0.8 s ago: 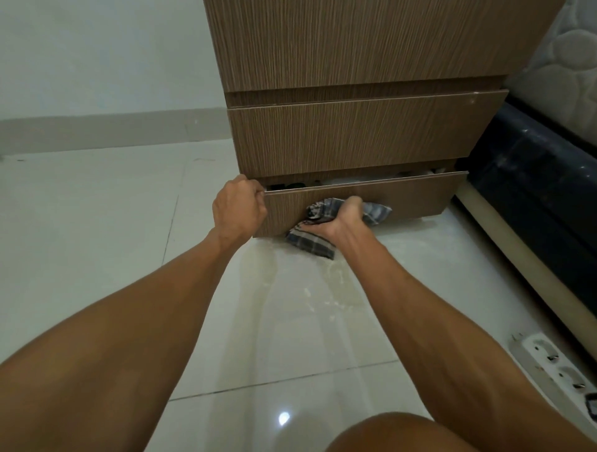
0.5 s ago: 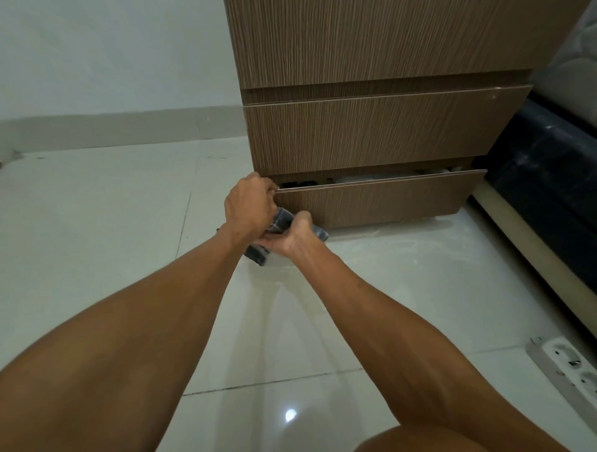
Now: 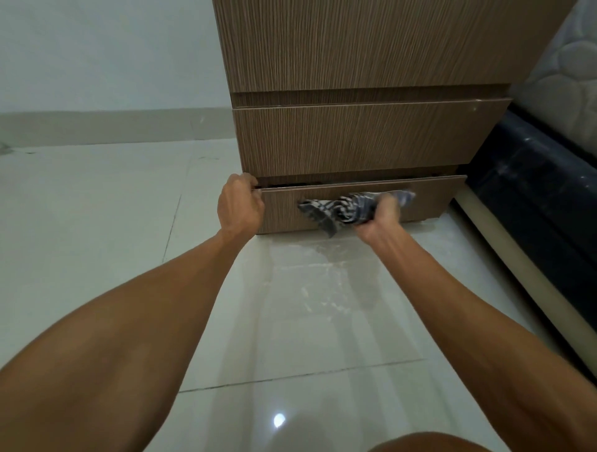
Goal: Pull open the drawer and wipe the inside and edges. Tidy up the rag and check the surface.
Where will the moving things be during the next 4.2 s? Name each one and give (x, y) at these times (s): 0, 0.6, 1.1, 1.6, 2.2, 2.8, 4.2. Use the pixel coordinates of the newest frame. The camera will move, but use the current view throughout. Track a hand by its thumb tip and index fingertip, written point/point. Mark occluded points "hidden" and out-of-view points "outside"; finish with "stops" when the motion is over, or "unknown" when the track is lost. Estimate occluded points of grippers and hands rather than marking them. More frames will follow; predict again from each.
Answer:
dark plaid rag: (353, 209) (436, 215) (384, 215) (291, 227) (236, 265) hidden hidden
left hand: (253, 188)/(253, 182) (252, 186)/(237, 175) (252, 185)/(243, 177) (252, 184)/(243, 185) (193, 214)/(203, 233) unknown
right hand: (364, 201)/(358, 198) (433, 212)/(429, 206) (404, 193)/(380, 206) (306, 210)/(276, 218) (245, 256)/(237, 255) unknown

